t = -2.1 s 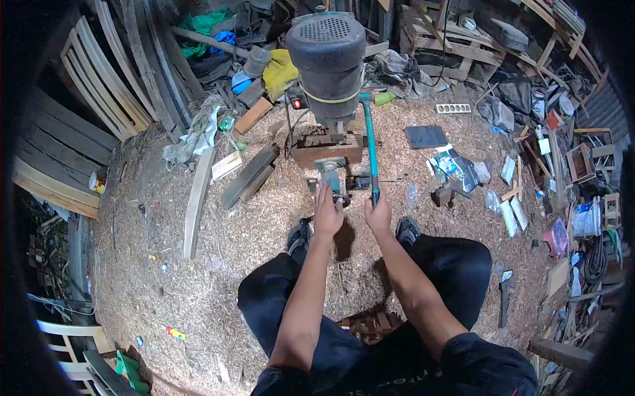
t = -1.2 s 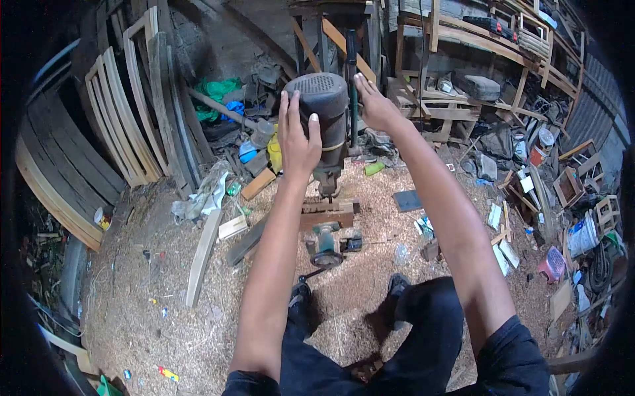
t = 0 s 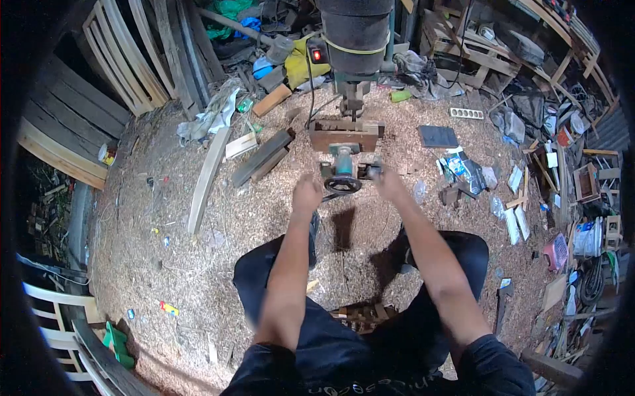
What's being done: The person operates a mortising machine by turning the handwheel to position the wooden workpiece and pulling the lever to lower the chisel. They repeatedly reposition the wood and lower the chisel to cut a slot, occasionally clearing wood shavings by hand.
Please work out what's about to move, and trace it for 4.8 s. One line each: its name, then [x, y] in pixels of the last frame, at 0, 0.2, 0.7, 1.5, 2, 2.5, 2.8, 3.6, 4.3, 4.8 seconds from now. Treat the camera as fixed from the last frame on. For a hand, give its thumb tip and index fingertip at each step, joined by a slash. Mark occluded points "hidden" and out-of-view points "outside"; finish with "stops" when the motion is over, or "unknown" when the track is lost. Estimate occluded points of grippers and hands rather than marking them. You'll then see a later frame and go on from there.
teal lever with black grip: [392, 28] [392, 28] [392, 28] [392, 28] outside [397, 3] [408, 38] [401, 120] [392, 134] [387, 144]
gray mortiser motor head: [355, 30] [355, 30] [355, 30] [355, 30] [367, 26] [366, 36] [365, 37] [356, 45] [354, 50] [353, 56]
left hand: [316, 184]/[312, 177] [318, 207]/[316, 198] [310, 207]/[310, 206] [311, 152]/[305, 141] outside outside outside [349, 182]/[347, 175] [347, 182]/[335, 165] [351, 187]/[334, 167]
right hand: [372, 173]/[379, 162] [352, 191]/[356, 175] [352, 184]/[357, 181] [377, 147]/[380, 141] outside outside outside [398, 153]/[403, 169] [389, 181]/[396, 192] [382, 182]/[387, 189]

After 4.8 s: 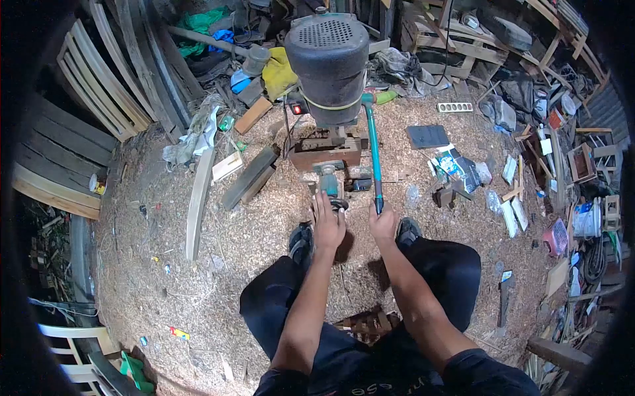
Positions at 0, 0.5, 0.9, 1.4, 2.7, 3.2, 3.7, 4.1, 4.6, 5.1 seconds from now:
teal lever with black grip: [375, 156] [373, 153] [372, 151] [379, 159] outside [369, 32] hidden hidden hidden hidden
gray mortiser motor head: [329, 71] [330, 75] [330, 75] [331, 67] [330, 35] [327, 51] stops
left hand: [341, 211]/[321, 192] [343, 206]/[320, 191] [343, 208]/[321, 191] [339, 205]/[320, 191] [322, 22]/outside [297, 163]/[289, 152] [308, 232]/[304, 223] [312, 241]/[301, 225] [316, 239]/[303, 225] [298, 212]/[293, 200]
right hand: [373, 202]/[378, 207] [369, 196]/[372, 197] [367, 196]/[371, 197] [382, 206]/[391, 199] outside [382, 139]/[386, 137] [341, 208]/[336, 195] [342, 208]/[332, 197] [340, 208]/[331, 196] [345, 201]/[345, 192]

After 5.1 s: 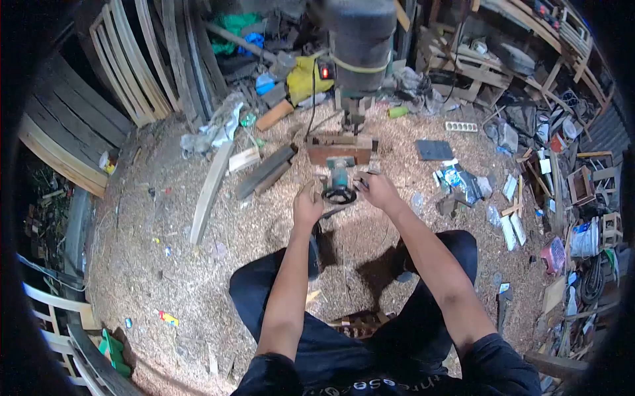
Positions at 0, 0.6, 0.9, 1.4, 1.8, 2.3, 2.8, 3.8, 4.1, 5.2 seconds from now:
teal lever with black grip: hidden [390, 15] [389, 16] [408, 54] [405, 120] [396, 133] [387, 154] [388, 151] [395, 136] [396, 38]
gray mortiser motor head: [360, 45] [369, 41] [365, 49] [370, 56] [359, 58] [358, 66] [357, 76] [359, 73] [358, 66] [361, 50]
left hand: [316, 191]/[313, 180] outside [368, 0]/outside [368, 13]/[367, 4] [363, 116]/[345, 89] [354, 184]/[348, 172] [353, 186]/[346, 173] [350, 185]/[342, 170] [345, 178]/[336, 167] [358, 30]/[339, 9]
right hand: [360, 184]/[360, 178] outside outside [425, 9]/[416, 18] [409, 140]/[408, 138] [399, 178]/[404, 182] [383, 196]/[392, 187] [385, 195]/[394, 183] [406, 172]/[406, 170] [406, 44]/[396, 9]

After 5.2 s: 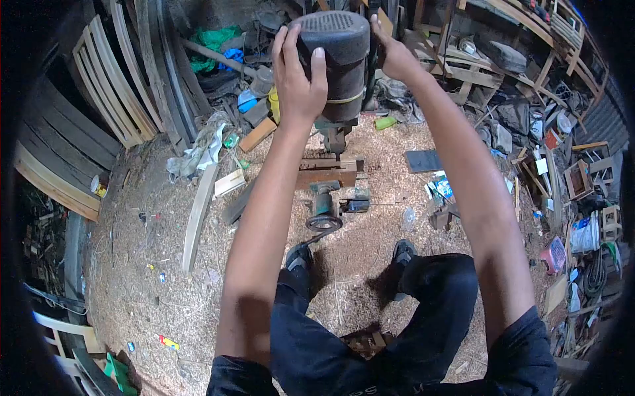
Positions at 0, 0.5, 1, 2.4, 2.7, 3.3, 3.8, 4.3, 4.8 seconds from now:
teal lever with black grip: [374, 49] [373, 51] [369, 62] [369, 62] [369, 62] hidden hidden hidden hidden
left hand: [321, 52]/[297, 27] [320, 41]/[291, 19] [296, 146]/[285, 135] [295, 100]/[285, 98] [295, 100]/[283, 100] [312, 203]/[310, 203] [312, 212]/[315, 217] [311, 209]/[314, 217] [312, 200]/[314, 203]
right hand: [386, 55]/[372, 15] [370, 28]/[363, 39] [392, 118]/[394, 110] [344, 154]/[348, 152] [349, 166]/[349, 166] [345, 190]/[348, 188] [333, 215]/[338, 216] [329, 210]/[329, 217] [333, 208]/[332, 213]

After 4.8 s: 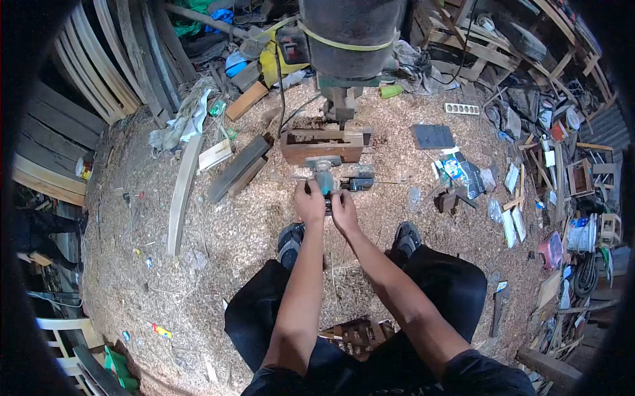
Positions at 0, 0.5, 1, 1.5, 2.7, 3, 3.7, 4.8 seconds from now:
right hand: [335, 190]/[333, 195] [351, 183]/[361, 184] [359, 174]/[373, 170] [355, 142]/[355, 144] [347, 189]/[360, 185] stops

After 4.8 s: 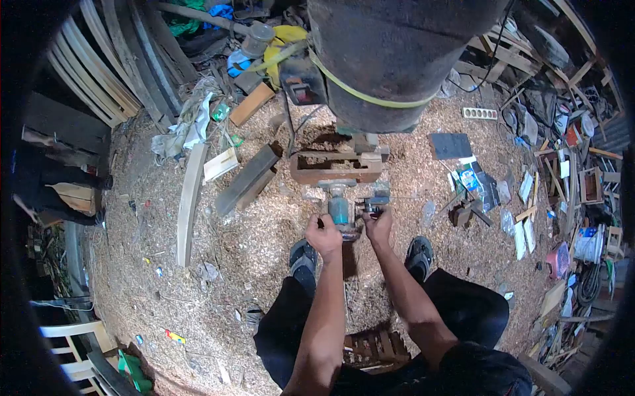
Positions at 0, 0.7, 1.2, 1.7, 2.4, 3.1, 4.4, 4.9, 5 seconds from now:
right hand: [361, 209]/[376, 205] [375, 207]/[370, 211] [363, 207]/[369, 209] [370, 210]/[366, 212] [367, 206]/[366, 207] [359, 206]/[370, 206] [366, 207]/[374, 202] [373, 207]/[363, 210] [369, 208]/[364, 210]

